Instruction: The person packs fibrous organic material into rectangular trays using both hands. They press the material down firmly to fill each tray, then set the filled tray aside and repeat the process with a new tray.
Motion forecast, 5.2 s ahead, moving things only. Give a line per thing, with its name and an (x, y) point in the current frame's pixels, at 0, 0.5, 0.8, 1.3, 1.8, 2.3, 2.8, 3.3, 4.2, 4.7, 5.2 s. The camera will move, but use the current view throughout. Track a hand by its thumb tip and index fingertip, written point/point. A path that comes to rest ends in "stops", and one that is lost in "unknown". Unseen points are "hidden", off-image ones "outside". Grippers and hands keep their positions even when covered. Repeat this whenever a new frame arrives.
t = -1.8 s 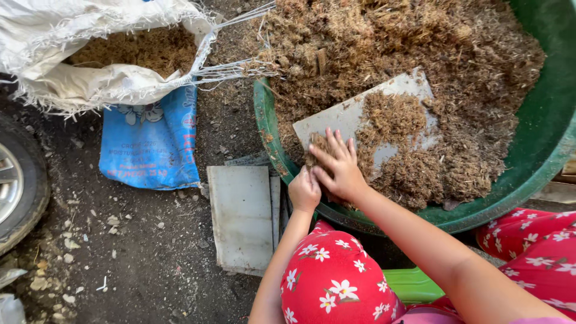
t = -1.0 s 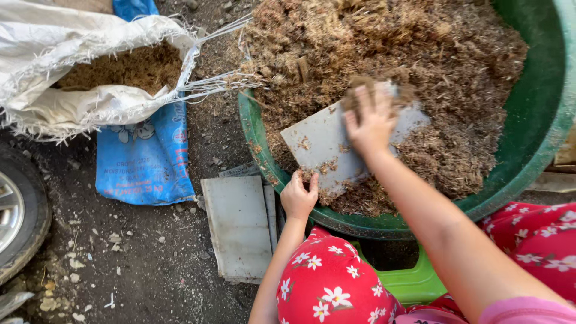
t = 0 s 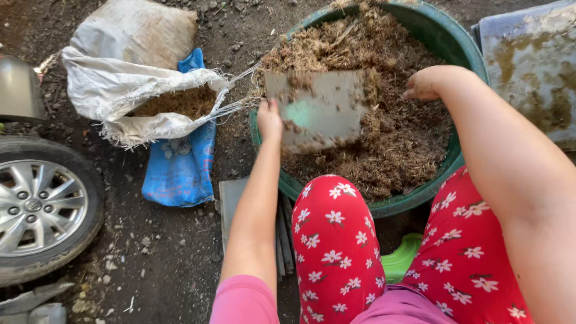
flat grey metal tray: (315, 110) (258, 115) (237, 123) (208, 192) (244, 224) (241, 213) stops
stack of stained metal trays: hidden hidden hidden hidden hidden hidden hidden hidden (353, 148) (408, 108) (408, 97)
left hand: (272, 96)/(275, 103) (219, 118)/(214, 115) (181, 150)/(181, 151) (180, 249)/(185, 242) (224, 268)/(229, 267) (266, 162)/(262, 154) (309, 148)/(294, 150) (314, 152)/(301, 160) (314, 130)/(294, 131) (383, 53)/(357, 62) unknown
right hand: (395, 96)/(398, 82) (392, 83)/(394, 68) (395, 82)/(399, 67) unknown

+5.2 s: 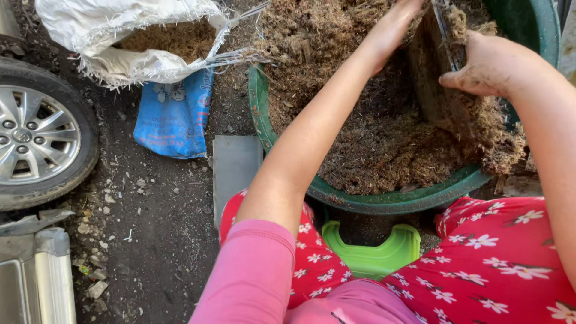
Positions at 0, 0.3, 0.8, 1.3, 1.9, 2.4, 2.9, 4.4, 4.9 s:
stack of stained metal trays: (443, 79) (450, 77) (455, 77) (451, 71) (502, 44) (411, 39) (338, 36) (330, 54) (330, 54)
right hand: (442, 83)/(480, 51) (453, 87)/(493, 53) (475, 82)/(486, 66) (464, 70)/(507, 49) outside unknown

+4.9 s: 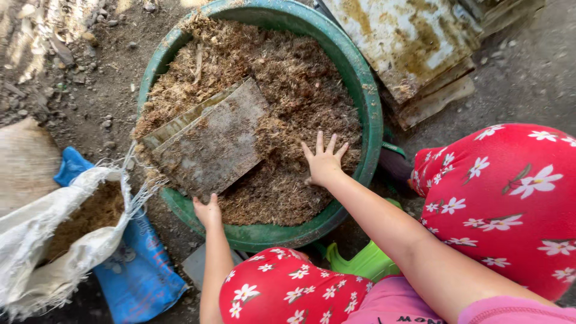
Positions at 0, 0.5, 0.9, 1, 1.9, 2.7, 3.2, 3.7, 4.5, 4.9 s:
flat grey metal tray: (212, 142) (212, 142) (212, 142) (218, 150) (212, 167) (282, 174) (275, 193) (256, 172) (265, 168) (267, 177)
wad of brown fibre: hidden hidden hidden hidden (306, 109) (276, 125) (279, 145) (256, 150) hidden hidden
left hand: (214, 190)/(192, 195) (223, 187)/(208, 197) (216, 189)/(211, 197) (213, 193)/(215, 193) (193, 165)/(185, 165) (268, 160)/(251, 160) (254, 178)/(243, 183) (228, 167)/(218, 172) (250, 156)/(241, 156) (258, 150)/(255, 154)
right hand: (305, 179)/(305, 139) (317, 170)/(315, 130) (323, 166)/(330, 135) (324, 164)/(335, 138) (298, 119)/(295, 98) (271, 135)/(270, 113) (279, 149)/(292, 122) (257, 156)/(254, 131) (269, 141)/(283, 119) (285, 133)/(289, 119)

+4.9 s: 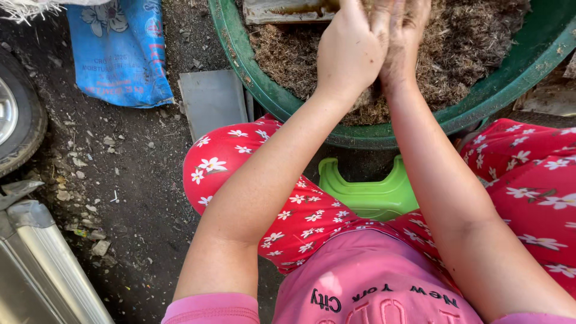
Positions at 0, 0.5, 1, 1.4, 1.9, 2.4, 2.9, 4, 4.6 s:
flat grey metal tray: (383, 45) (387, 52) (393, 59) (358, 40) (363, 39) (362, 21) (369, 17) (358, 30) (349, 24)
wad of brown fibre: hidden hidden hidden hidden (455, 22) (371, 37) outside outside outside
left hand: outside/(368, 4) (401, 29)/(387, 46) (385, 26)/(363, 31) (337, 21)/(304, 17) (304, 10)/(305, 10) outside outside outside outside
right hand: (402, 9)/outside (423, 21)/(422, 25) unknown

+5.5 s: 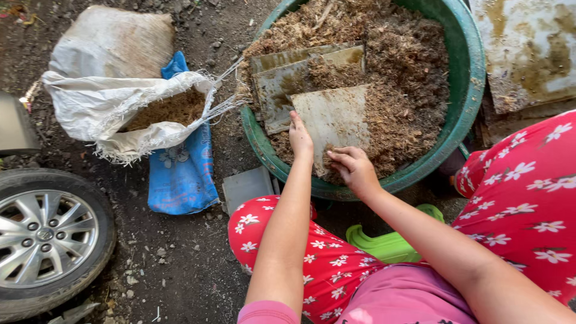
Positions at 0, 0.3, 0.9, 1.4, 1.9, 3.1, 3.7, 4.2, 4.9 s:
flat grey metal tray: (333, 128) (333, 127) (322, 128) (336, 116) (367, 142) (365, 151) (361, 145) (358, 149) (363, 135)
wad of brown fibre: (333, 160) (384, 130) (396, 143) (433, 89) (348, 142) (392, 85) (379, 138) (396, 105) (393, 131)
left hand: (295, 112)/(299, 117) (302, 105)/(297, 114) (274, 113)/(274, 121) (277, 132)/(280, 132) (315, 152)/(317, 154) (316, 164)/(319, 166) (315, 157)/(319, 159) (311, 162)/(313, 165) (320, 161)/(317, 157)
right hand: (343, 162)/(338, 151) (387, 127)/(385, 119) (379, 171)/(387, 142) (420, 101)/(430, 85) (331, 162)/(333, 140) (373, 93)/(373, 73) (367, 141)/(371, 125) (384, 114)/(384, 97) (378, 133)/(386, 122)

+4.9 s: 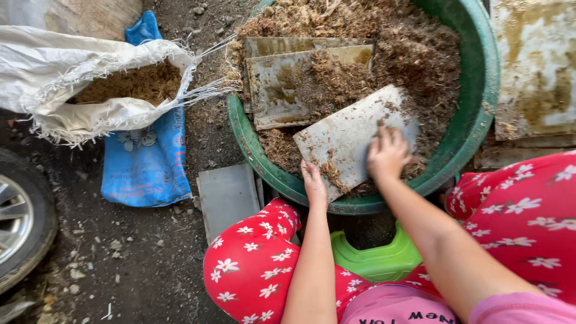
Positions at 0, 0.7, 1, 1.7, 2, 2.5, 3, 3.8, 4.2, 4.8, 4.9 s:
flat grey metal tray: (356, 140) (358, 144) (353, 143) (362, 138) (364, 136) (366, 133) (364, 132) (360, 136) (339, 152) (343, 133) (344, 121)
wad of brown fibre: (387, 140) (417, 120) (397, 109) (382, 126) (335, 129) (355, 156) (356, 157) (392, 133) (341, 118) (393, 138) hidden
left hand: (309, 163)/(304, 156) (307, 169)/(303, 169) (309, 163)/(306, 161) (303, 156)/(308, 147) (294, 156)/(307, 142) (294, 161)/(313, 141) (293, 154)/(314, 133) (309, 151)/(311, 143) (291, 165)/(291, 163) (295, 147)/(287, 147) (296, 134)/(285, 132)
right hand: (372, 139)/(380, 128) (407, 111)/(420, 102) (381, 102)/(400, 91) (366, 133)/(375, 121) (328, 137)/(331, 117) (350, 158)/(346, 148) (351, 172)/(346, 160) (383, 136)/(384, 130) (342, 129)/(328, 124) (379, 138)/(390, 123) (381, 134)/(396, 117)

